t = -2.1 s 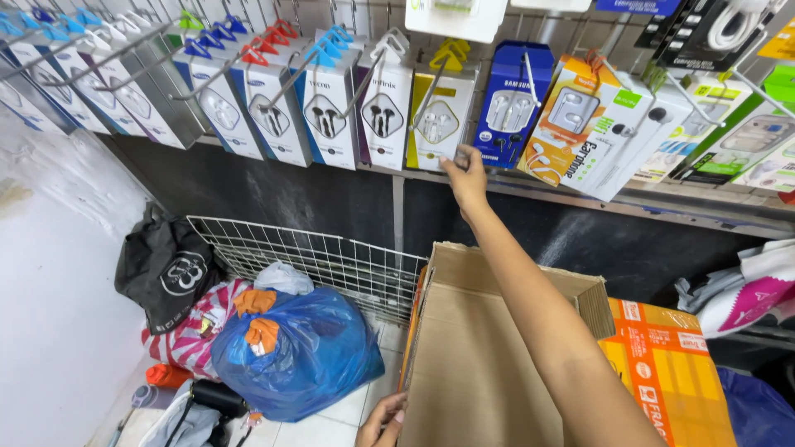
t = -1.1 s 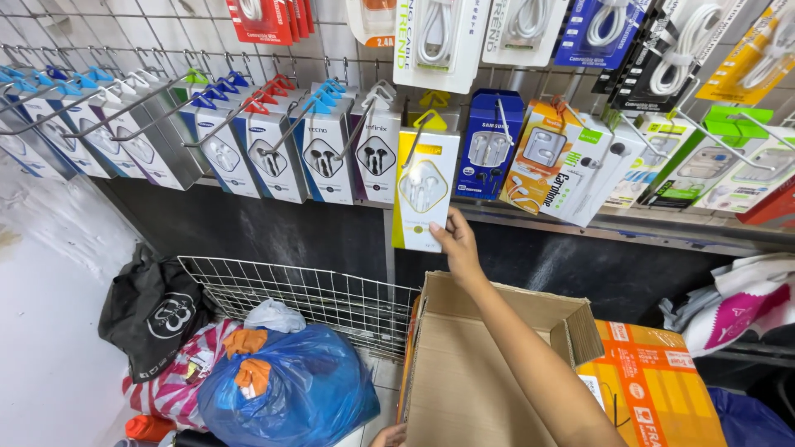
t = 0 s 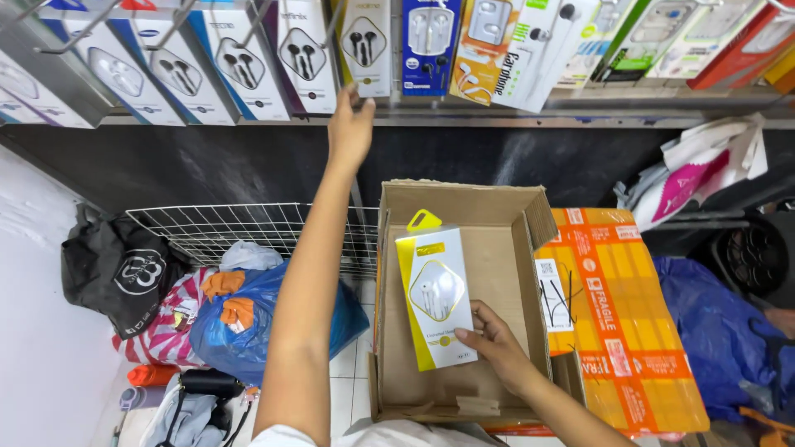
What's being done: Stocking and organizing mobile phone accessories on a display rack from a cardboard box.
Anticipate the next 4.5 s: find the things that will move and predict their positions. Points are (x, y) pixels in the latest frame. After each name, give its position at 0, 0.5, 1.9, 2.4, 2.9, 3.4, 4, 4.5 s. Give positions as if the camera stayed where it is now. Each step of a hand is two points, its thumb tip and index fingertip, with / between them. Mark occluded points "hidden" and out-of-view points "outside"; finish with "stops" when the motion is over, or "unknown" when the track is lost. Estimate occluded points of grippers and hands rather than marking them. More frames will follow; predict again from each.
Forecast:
yellow and white box of white earphones: (437, 297) (453, 312) (449, 313) (446, 309) (444, 312) (450, 315) (463, 302) hidden
yellow and white box of black earphones: (365, 47) hidden (359, 66) (364, 78) (351, 109) (389, 220) (426, 311) (431, 313)
left hand: (370, 103)/(352, 86) (371, 64)/(352, 63) (343, 70)/(347, 60) (346, 80)/(348, 73) (334, 113)/(327, 88) (367, 230)/(360, 197) (407, 302)/(410, 291) (411, 305)/(394, 280)
right hand: (459, 330)/(452, 313) (469, 351)/(465, 333) (463, 349)/(459, 332) (460, 346)/(456, 325) (460, 348)/(456, 327) (464, 350)/(460, 333) (462, 340)/(458, 320) (435, 347)/(456, 291)

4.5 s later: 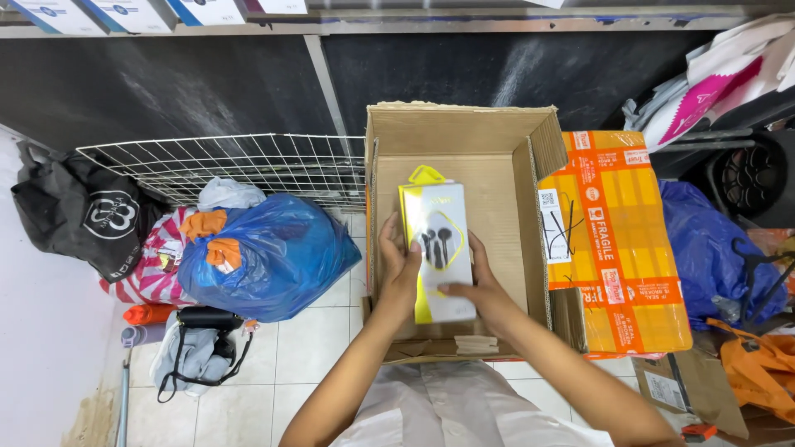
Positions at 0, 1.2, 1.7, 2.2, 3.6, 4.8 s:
yellow and white box of black earphones: (437, 251) (392, 202) (392, 202) (392, 202) hidden hidden
yellow and white box of black earphones: outside outside outside outside (398, 197) (384, 201)
left hand: (416, 244)/(395, 217) (374, 310)/(374, 275) unknown
right hand: (442, 286)/(464, 226) (390, 80)/(395, 36) outside outside (416, 212)/(413, 205) (319, 75)/(324, 35)

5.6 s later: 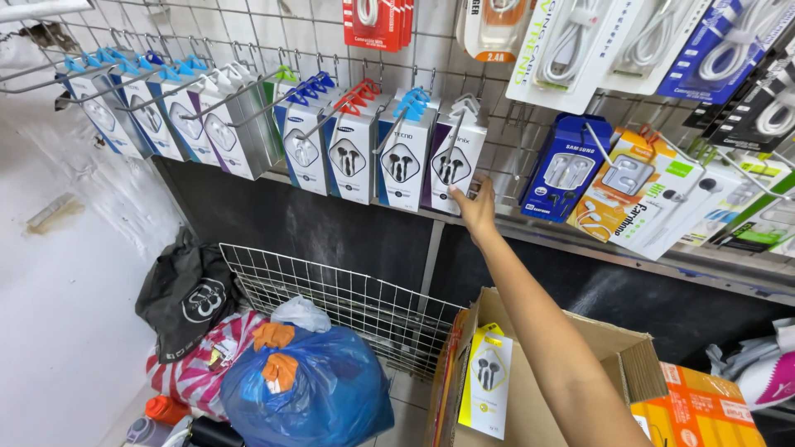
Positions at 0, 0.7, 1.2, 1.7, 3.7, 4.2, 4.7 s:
purple and white Infinix box of black earphones: (453, 166) (452, 186) (439, 297) (529, 390) (526, 403) stops
purple and white Infinix box of white earphones: hidden hidden (475, 188) (475, 188) (447, 156) (444, 180) (442, 245)
right hand: (453, 188)/(474, 174) (458, 204)/(467, 190) (463, 320)/(465, 295) (542, 401)/(539, 396) (452, 179)/(467, 173) (452, 204)/(462, 194) (459, 268)/(468, 246)

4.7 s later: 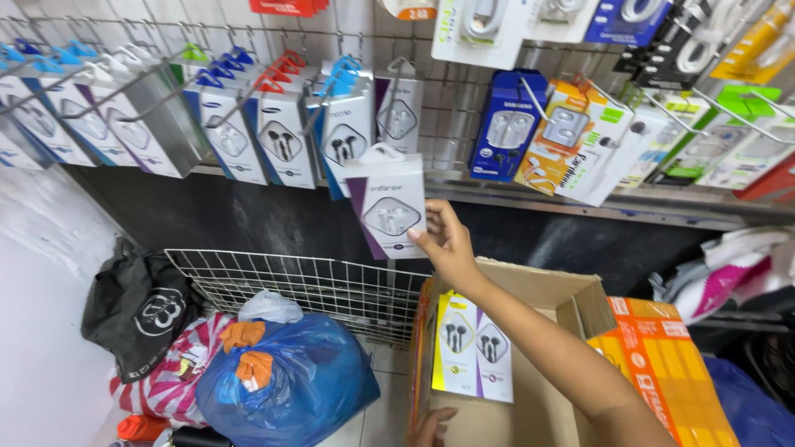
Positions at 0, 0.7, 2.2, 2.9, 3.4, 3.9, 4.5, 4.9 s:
purple and white Infinix box of white earphones: (389, 211) (521, 305) (487, 340) stops
purple and white Infinix box of white earphones: (397, 115) (397, 115) (397, 115) (385, 111) (387, 118) (365, 179) (501, 295) (509, 337)
right hand: (413, 230)/(419, 208) (527, 319)/(528, 312) (416, 179)/(421, 165) (390, 132)/(405, 119) (397, 133)/(402, 128) (385, 202)/(386, 185) (514, 312)/(510, 297) (518, 345)/(511, 340)

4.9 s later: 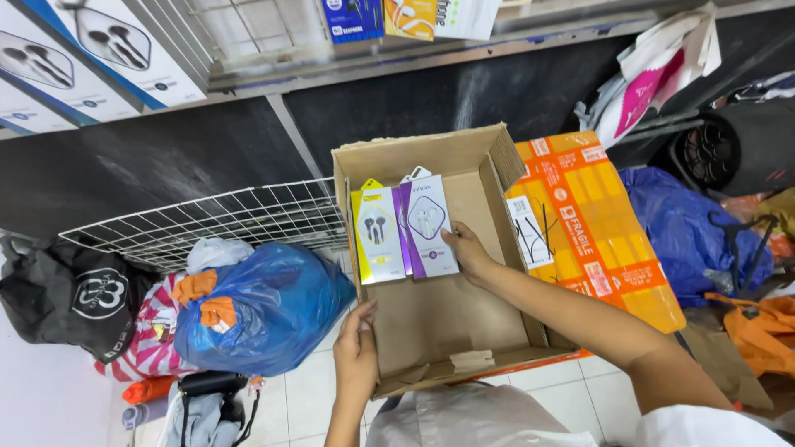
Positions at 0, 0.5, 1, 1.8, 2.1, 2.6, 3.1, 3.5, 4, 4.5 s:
purple and white Infinix box of white earphones: (429, 226) (446, 239) (488, 258) (458, 238) (468, 248) (459, 244) (443, 262) (427, 253) (418, 251) (417, 248)
left hand: (364, 323)/(371, 302) (440, 300)/(403, 252) (447, 258)/(440, 237) (397, 237)/(428, 211) (409, 233)/(443, 219) (429, 243)/(423, 231) (421, 267)/(397, 248) (435, 272)/(430, 223) (412, 265)/(434, 233) (405, 257)/(424, 232)
right hand: (443, 230)/(437, 226) (464, 257)/(456, 241) (500, 279)/(487, 256) (510, 248)/(501, 218) (509, 269)/(507, 243) (524, 258)/(531, 221) (513, 275)/(507, 237) (494, 291)/(481, 251) (486, 292)/(471, 255) (489, 301)/(465, 260)

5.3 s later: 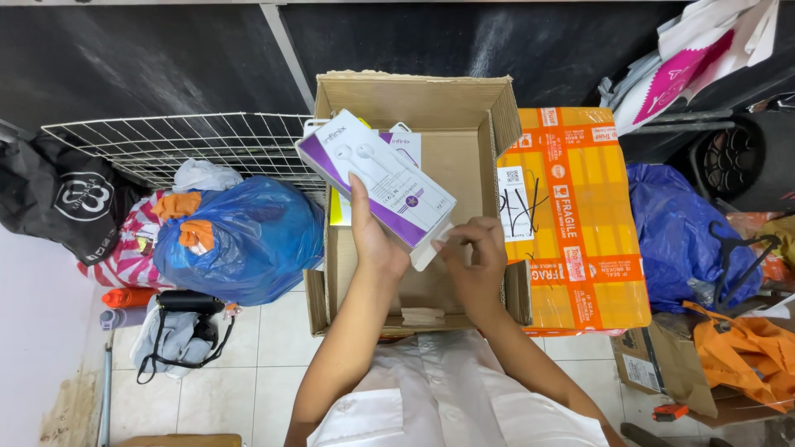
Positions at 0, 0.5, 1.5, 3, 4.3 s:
purple and white Infinix box of white earphones: (376, 181) (382, 181) (394, 158) (275, 102) (403, 167)
white plastic tray with earphones: hidden hidden (469, 243) (449, 228) (460, 186)
left hand: (349, 179)/(385, 158) (356, 176)/(397, 160) (371, 156)/(331, 134) (260, 97)/(280, 79) (468, 244)/(465, 209)
right hand: (436, 246)/(453, 231) (433, 248)/(437, 236) (468, 243)/(459, 218) (496, 268)/(486, 246) (485, 260)/(473, 238)

